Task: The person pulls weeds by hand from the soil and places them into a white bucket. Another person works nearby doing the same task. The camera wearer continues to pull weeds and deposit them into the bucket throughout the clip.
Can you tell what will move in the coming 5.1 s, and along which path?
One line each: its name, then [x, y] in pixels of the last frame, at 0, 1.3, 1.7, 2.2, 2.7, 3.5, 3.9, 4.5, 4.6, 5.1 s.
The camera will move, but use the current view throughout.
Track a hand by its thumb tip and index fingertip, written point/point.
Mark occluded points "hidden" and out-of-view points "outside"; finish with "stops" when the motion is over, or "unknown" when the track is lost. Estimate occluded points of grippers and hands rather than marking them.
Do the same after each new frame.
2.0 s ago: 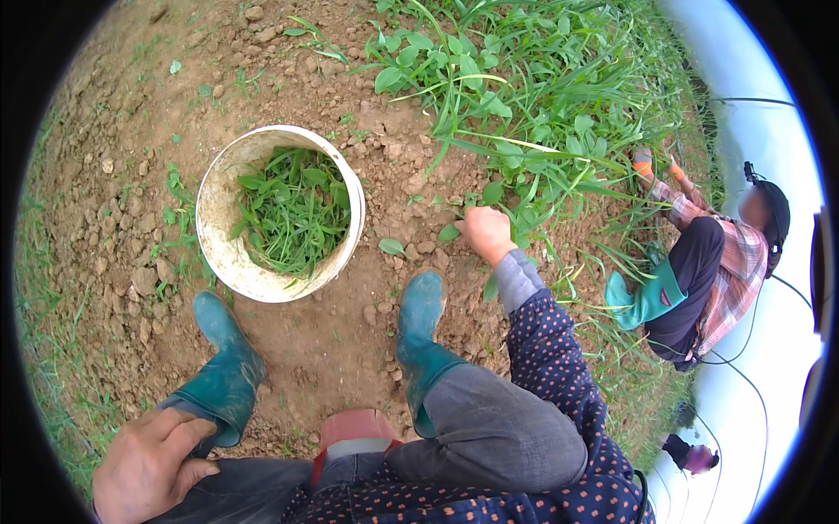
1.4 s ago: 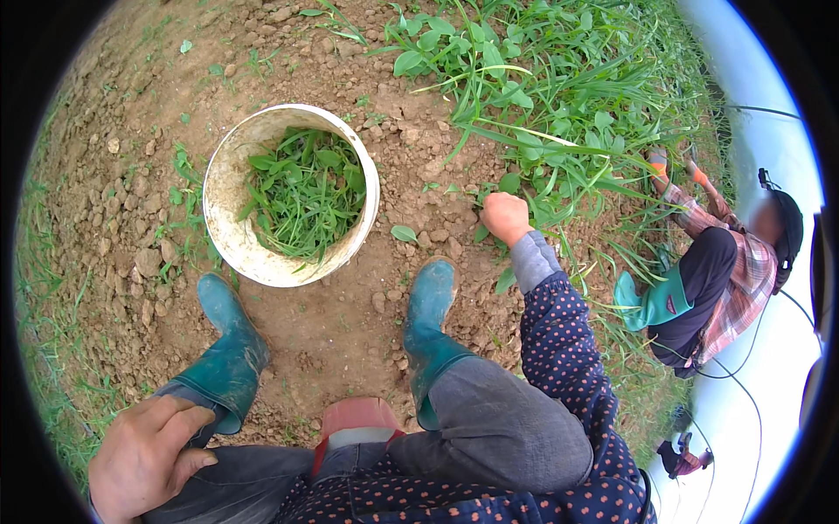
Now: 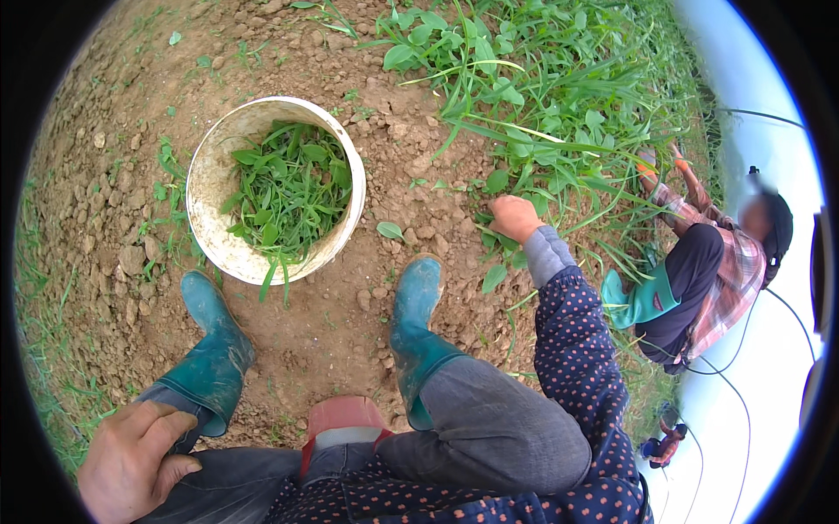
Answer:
clump of broad-leaved weeds with roots: [509, 241] [509, 242] [510, 243] [518, 246] [510, 251] [576, 259] [547, 173] [283, 184] stops
left hand: [206, 476]/[183, 426] [205, 484]/[178, 431] [209, 481]/[182, 427] [208, 481]/[182, 428] [213, 473]/[187, 419] [206, 476]/[178, 424] [205, 468]/[187, 421] [195, 462]/[179, 421] stops
right hand: [496, 220]/[497, 213] [499, 214]/[500, 216] [503, 215]/[504, 218] [509, 222]/[509, 222] [504, 222]/[508, 221] [565, 227]/[567, 222] [583, 195]/[598, 168] [475, 260]/[484, 249] [473, 260]/[483, 252] [479, 265]/[479, 265]

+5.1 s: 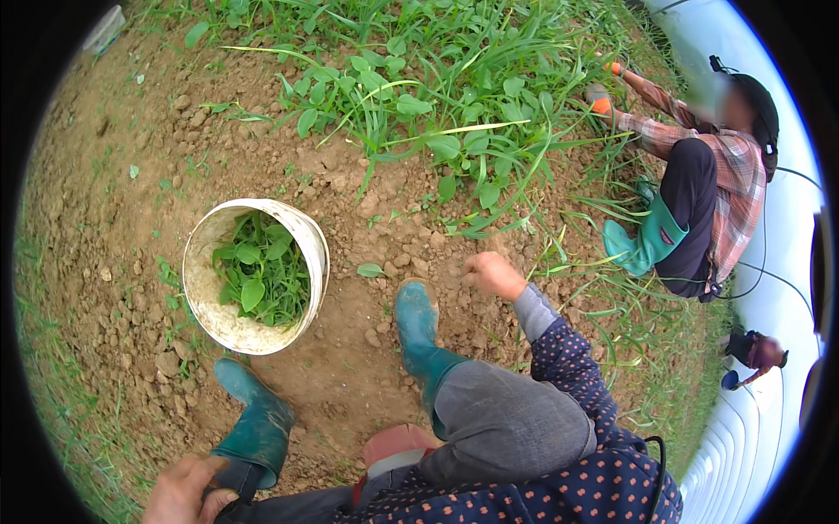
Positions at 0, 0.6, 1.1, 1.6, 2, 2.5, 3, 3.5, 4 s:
bunch of leafy weeds and grass: [455, 162] [457, 177] [465, 190] [433, 190] [428, 192] [432, 161] [403, 161] [391, 193] [392, 205]
right hand: [465, 271]/[466, 271] [451, 167]/[454, 168] [461, 178]/[462, 180] [425, 173]/[429, 171] [436, 194]/[438, 193] [429, 150]/[431, 148] [401, 147]/[403, 145] [397, 184]/[395, 179] [403, 208]/[406, 210]

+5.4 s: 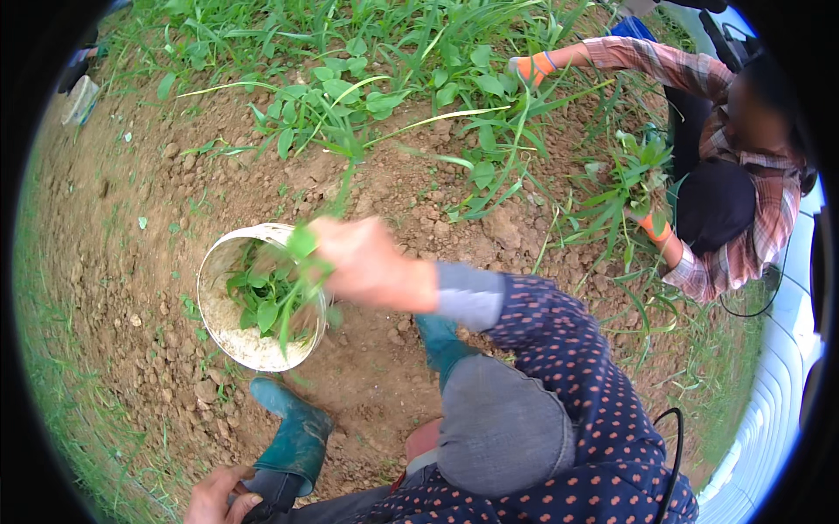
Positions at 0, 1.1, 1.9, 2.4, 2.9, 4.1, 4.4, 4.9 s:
bunch of leafy weeds and grass: [308, 266] [274, 299] stops
small leafy weed sprigs: hidden [483, 172] [483, 172] [483, 172] [486, 157] [453, 158] [456, 187] [387, 183]
right hand: [315, 271]/[307, 255] [360, 157]/[368, 153] [406, 156]/[405, 156] [405, 187]/[401, 180] [486, 162]/[490, 165] [467, 169]/[466, 163] [471, 197]/[475, 195] [382, 202]/[369, 193]

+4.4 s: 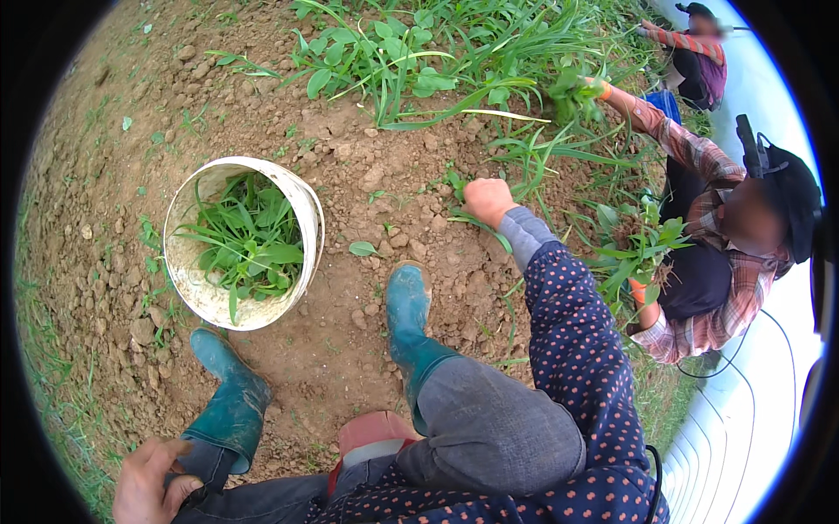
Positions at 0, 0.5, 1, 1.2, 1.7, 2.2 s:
white plastic bucket: [244, 242] [244, 242] [244, 242] [244, 242] [282, 235] [316, 228]
small leafy weed sprigs: [461, 187] [422, 161] [338, 241] [279, 251] [277, 236] hidden
left hand: [207, 489]/[182, 454] [185, 474]/[183, 445] [96, 423]/[80, 387] [111, 315]/[107, 303] [204, 243]/[204, 238] [220, 255]/[215, 249]
right hand: [472, 202]/[476, 201] [410, 179]/[400, 166] [321, 269]/[322, 251] [284, 293]/[269, 257] [327, 216]/[319, 189] [381, 218]/[358, 185]

